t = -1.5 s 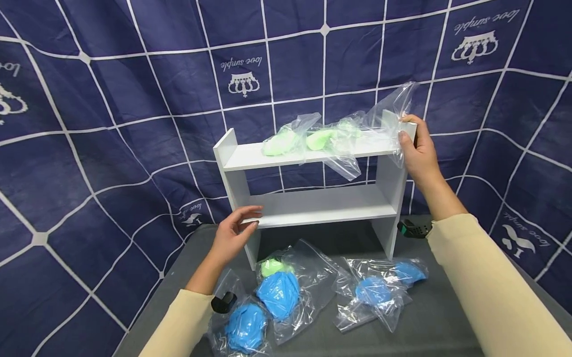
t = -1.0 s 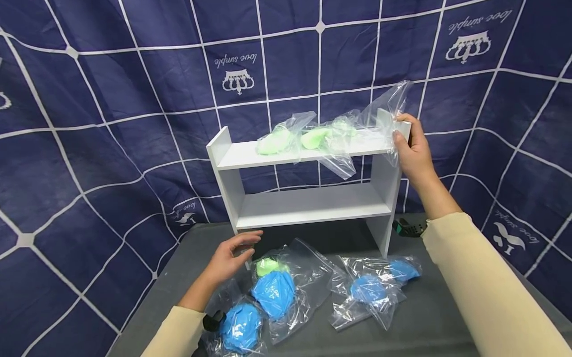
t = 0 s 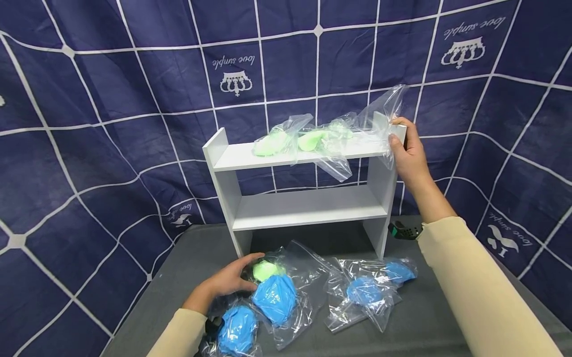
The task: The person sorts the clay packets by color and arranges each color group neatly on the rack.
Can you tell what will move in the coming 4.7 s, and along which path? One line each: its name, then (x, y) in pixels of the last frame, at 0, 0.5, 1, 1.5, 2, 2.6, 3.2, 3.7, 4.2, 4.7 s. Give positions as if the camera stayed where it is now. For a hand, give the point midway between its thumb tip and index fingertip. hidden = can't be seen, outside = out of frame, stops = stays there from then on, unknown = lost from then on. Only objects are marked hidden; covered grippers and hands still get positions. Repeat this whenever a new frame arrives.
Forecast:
green clay packet: (267, 271) (268, 278) (265, 281) (265, 280) (261, 274) (253, 255) (251, 238) (243, 204) (228, 150) (225, 109)
left hand: (257, 273) (261, 284) (261, 288) (259, 287) (253, 276) (245, 255) (238, 236) (228, 203) (213, 151) (211, 107)

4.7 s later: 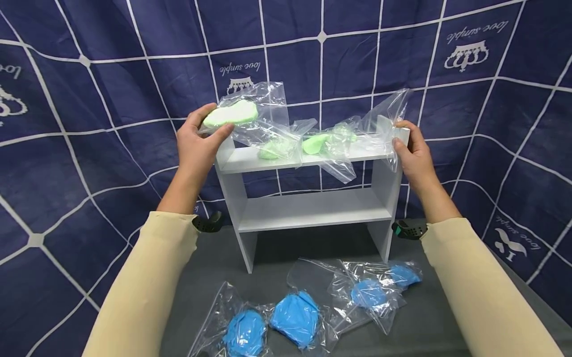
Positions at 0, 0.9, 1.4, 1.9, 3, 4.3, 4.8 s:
green clay packet: (232, 114) (243, 138) (244, 141) (244, 143) stops
left hand: (218, 112) (229, 129) (229, 135) (230, 140) (218, 135) (220, 142) (220, 143)
right hand: (395, 130) (396, 130) (396, 131) (396, 130) (395, 131) (407, 133) (406, 171)

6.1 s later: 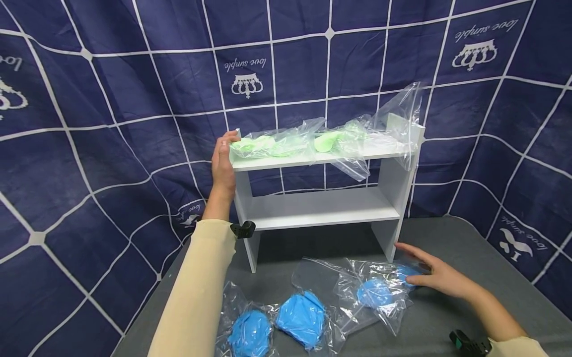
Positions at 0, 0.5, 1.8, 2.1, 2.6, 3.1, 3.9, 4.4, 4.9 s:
blue clay packet: (407, 275) (408, 277) (408, 277) (398, 263) (386, 230) (376, 201) (370, 201) stops
right hand: (403, 263) (402, 279) (401, 281) (391, 271) (380, 238) (366, 204) (366, 200) (371, 212) (380, 239)

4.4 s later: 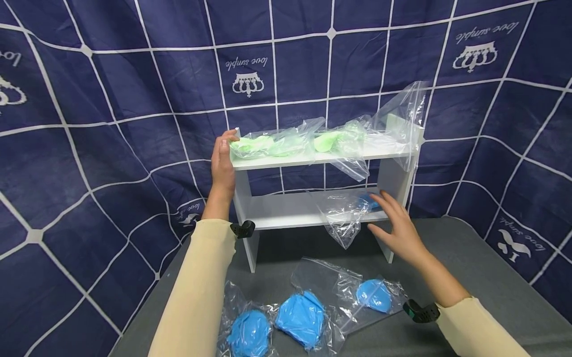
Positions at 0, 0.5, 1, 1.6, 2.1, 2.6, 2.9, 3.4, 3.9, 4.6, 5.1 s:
blue clay packet: (374, 296) (374, 296) (374, 296) (375, 295) (377, 296) (381, 294) (384, 284) (394, 247) (365, 204) (343, 192) (344, 198)
right hand: (370, 212) (379, 240) (367, 277) (367, 300) (370, 303) (374, 299) (379, 287) (390, 249) (361, 205) (338, 191) (339, 197)

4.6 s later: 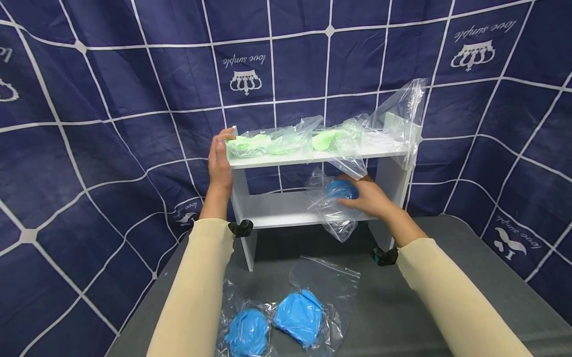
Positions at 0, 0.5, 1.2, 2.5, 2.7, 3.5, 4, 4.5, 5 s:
right hand: (336, 190) (337, 195) (339, 206) (315, 281) (308, 293) (300, 321) stops

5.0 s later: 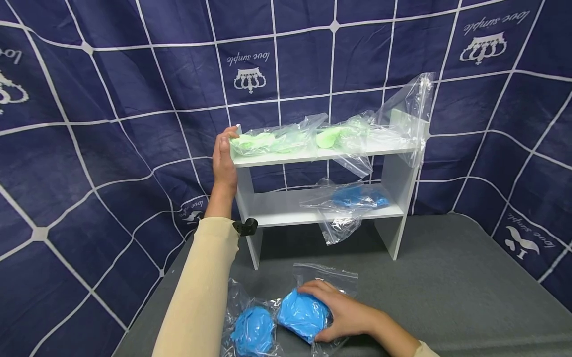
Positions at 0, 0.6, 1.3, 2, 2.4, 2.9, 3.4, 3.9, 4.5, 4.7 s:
large blue clay packet: (302, 313) (301, 308) (308, 276) (329, 203) (325, 188) (322, 186) (321, 196) stops
right hand: (302, 320) (302, 315) (313, 282) (331, 204) (326, 188) (322, 183) (319, 192) (313, 203) (291, 230) (285, 243)

